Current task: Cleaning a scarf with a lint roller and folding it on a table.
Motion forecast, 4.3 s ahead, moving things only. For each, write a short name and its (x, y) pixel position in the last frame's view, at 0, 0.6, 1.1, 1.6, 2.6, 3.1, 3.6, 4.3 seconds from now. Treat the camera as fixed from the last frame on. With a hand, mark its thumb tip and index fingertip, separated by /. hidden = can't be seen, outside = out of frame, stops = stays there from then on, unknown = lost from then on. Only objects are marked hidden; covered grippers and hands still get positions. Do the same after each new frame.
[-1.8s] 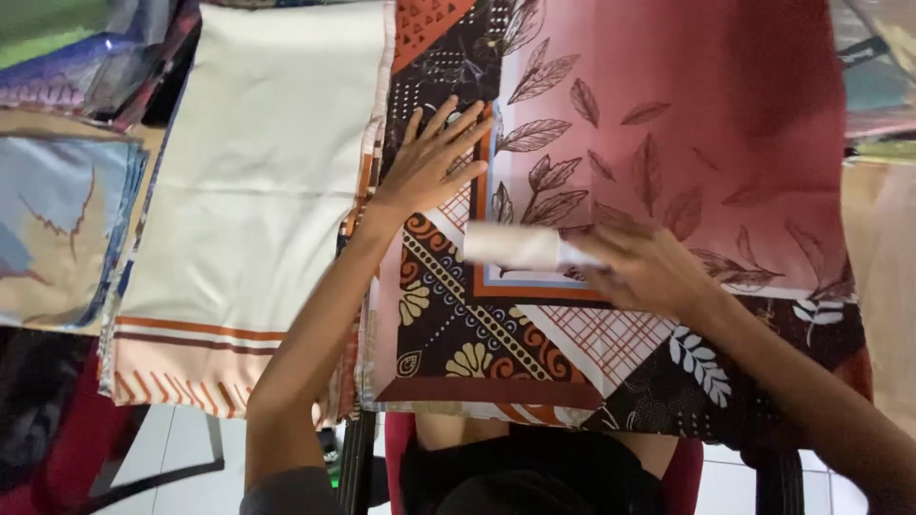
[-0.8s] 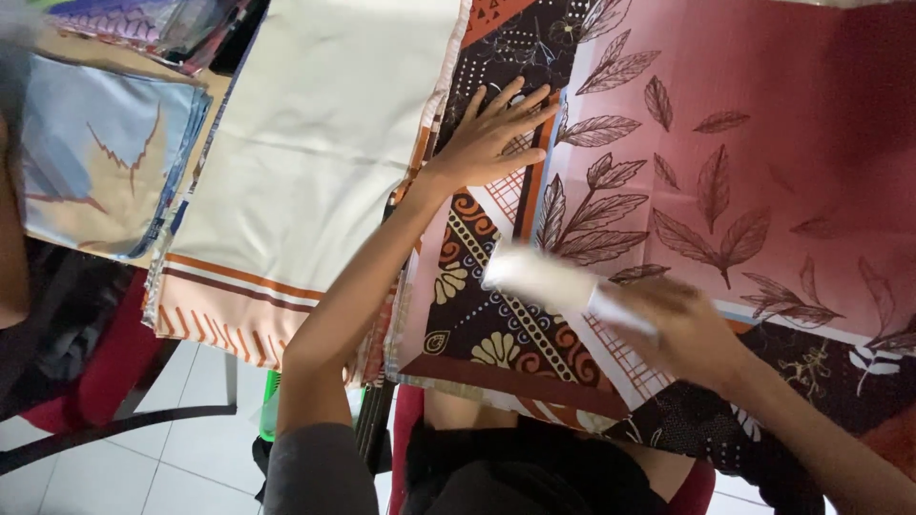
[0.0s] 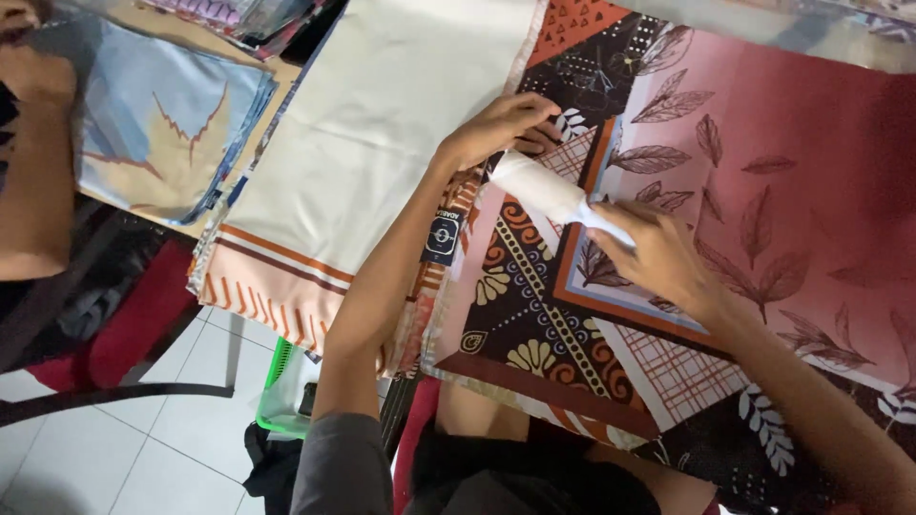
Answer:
white lint roller: (561, 200) (536, 254) (494, 355) (492, 386) (557, 243) (520, 297) (505, 386) (503, 357)
left hand: (550, 113)/(562, 117) (549, 135)/(563, 113) stops
right hand: (595, 234)/(588, 201) (580, 283)/(566, 254) (547, 374)/(529, 355) (537, 398)/(521, 373) (593, 275)/(581, 249) (575, 315)/(551, 299) (554, 390)/(538, 374) (553, 372)/(534, 346)

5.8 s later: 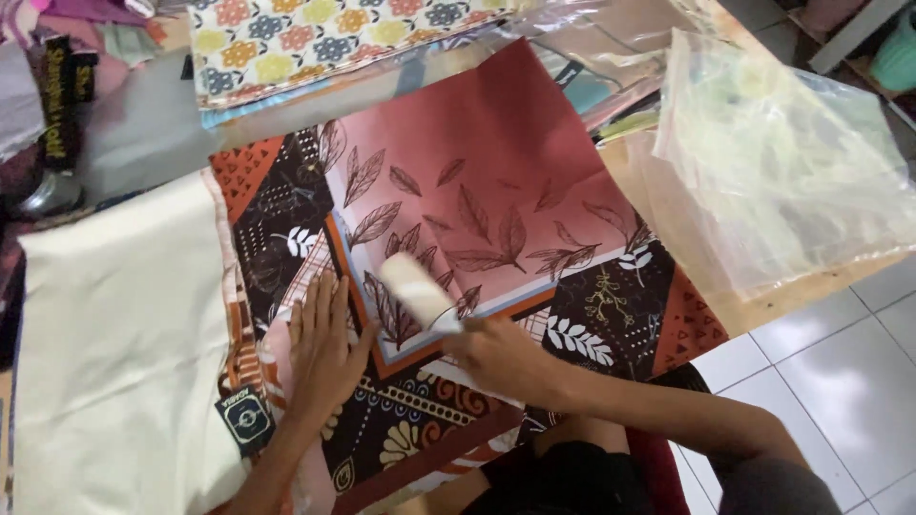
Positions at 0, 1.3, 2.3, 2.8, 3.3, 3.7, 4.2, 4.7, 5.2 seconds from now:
white lint roller: (431, 305) (545, 260) (572, 350) (670, 319) (713, 336) (663, 355) (515, 298) (626, 220) (583, 271)
left hand: (378, 322)/(348, 276) (402, 342)/(363, 274) (464, 413)/(427, 348) (465, 416)/(426, 352) (465, 418)/(427, 355) (466, 419)/(430, 353) (454, 351)/(415, 294) (428, 319)/(397, 271) (427, 318)/(397, 270)
right hand: (458, 352)/(450, 359) (574, 309)/(557, 301) (600, 418)/(573, 408) (688, 376)/(655, 373) (716, 398)/(702, 387) (691, 419)/(665, 409) (538, 342)/(520, 343) (622, 250)/(610, 244) (597, 316)/(581, 309)

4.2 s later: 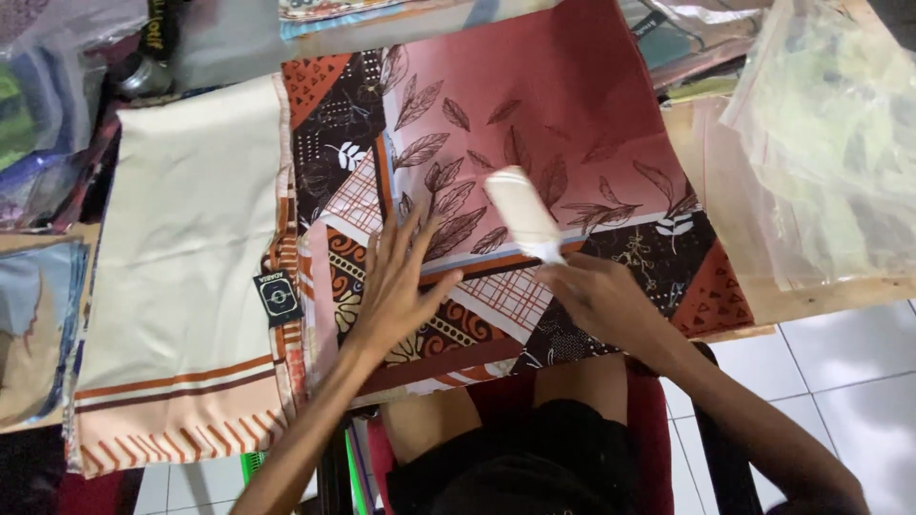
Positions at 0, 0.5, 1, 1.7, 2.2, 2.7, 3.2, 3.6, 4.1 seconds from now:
white lint roller: (532, 229) (670, 183) (609, 224) (740, 315) (757, 281) (748, 181) (583, 51) (542, 22) (533, 19)
pink and brown leaf-print scarf: (494, 200) (491, 197) (491, 198) (486, 200) (486, 209) (494, 210) (443, 226) (439, 229) (432, 224)
left hand: (466, 274)/(441, 215) (450, 245)/(430, 195) (449, 244)/(430, 194) (492, 326)/(478, 264) (603, 149)/(603, 99) (619, 59)/(611, 63) (395, 146)/(379, 162) (377, 186)/(370, 164) (357, 165)/(368, 135)
right hand: (548, 281)/(531, 278) (660, 217)/(649, 209) (615, 274)/(601, 264) (747, 374)/(729, 362) (749, 338)/(742, 356) (743, 245)/(726, 250) (584, 93)/(578, 91) (548, 52)/(546, 53) (497, 62)/(489, 58)

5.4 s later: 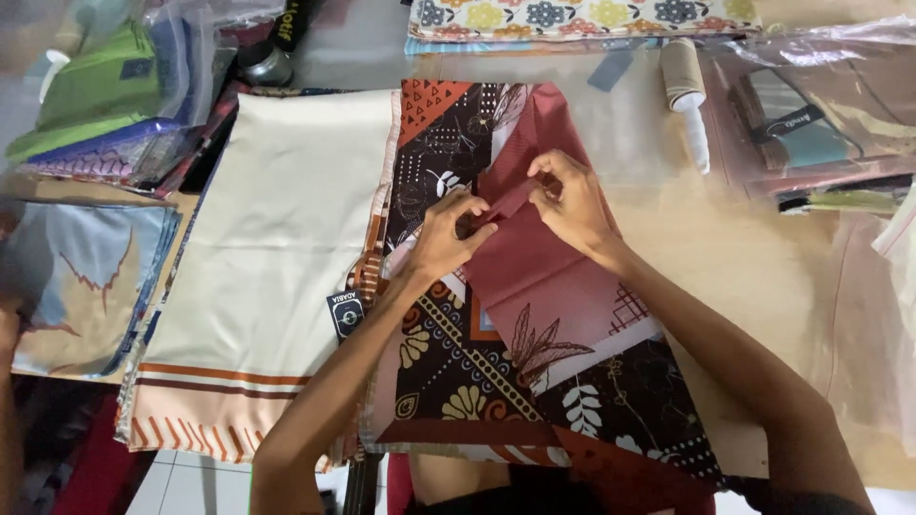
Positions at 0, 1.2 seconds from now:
left hand: (491, 225)/(484, 212) (487, 239)/(488, 239)
right hand: (538, 187)/(534, 169) (601, 151)/(589, 131)

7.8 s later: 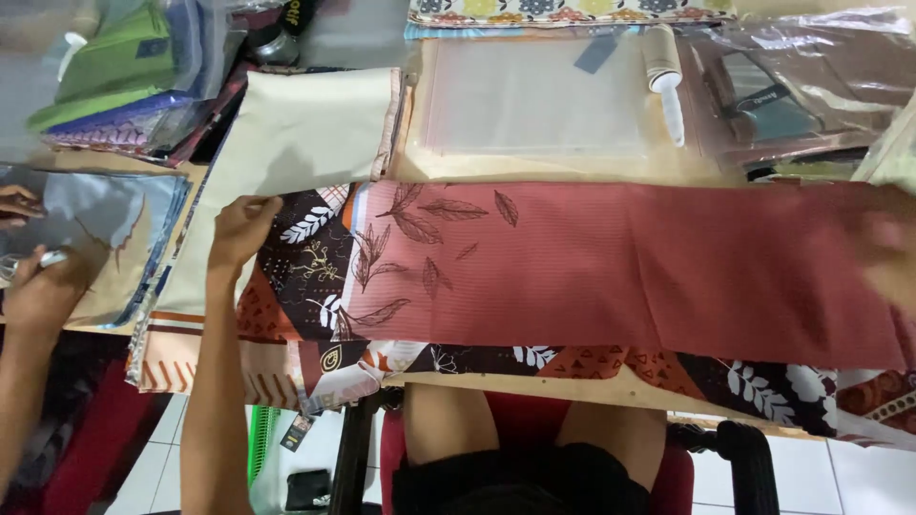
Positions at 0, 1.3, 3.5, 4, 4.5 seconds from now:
pink and brown leaf-print scarf: (615, 279) (594, 268) (594, 285) (606, 291) (626, 300)
left hand: (281, 198)/(265, 198) (252, 190)/(269, 167) unknown

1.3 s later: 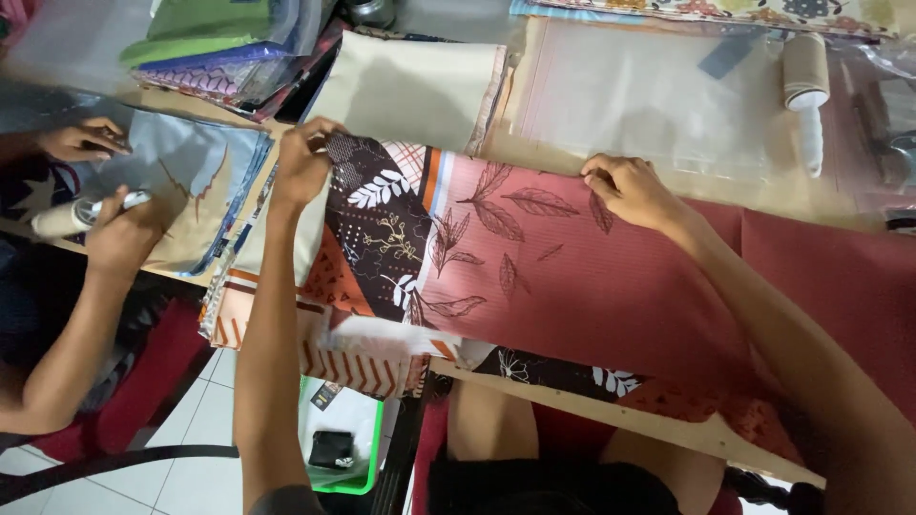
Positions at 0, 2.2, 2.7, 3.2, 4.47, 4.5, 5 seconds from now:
pink and brown leaf-print scarf: (687, 300) (661, 309) (683, 322) (721, 343) (818, 475) (831, 465) (896, 388)
right hand: (588, 178)/(582, 178) outside unknown

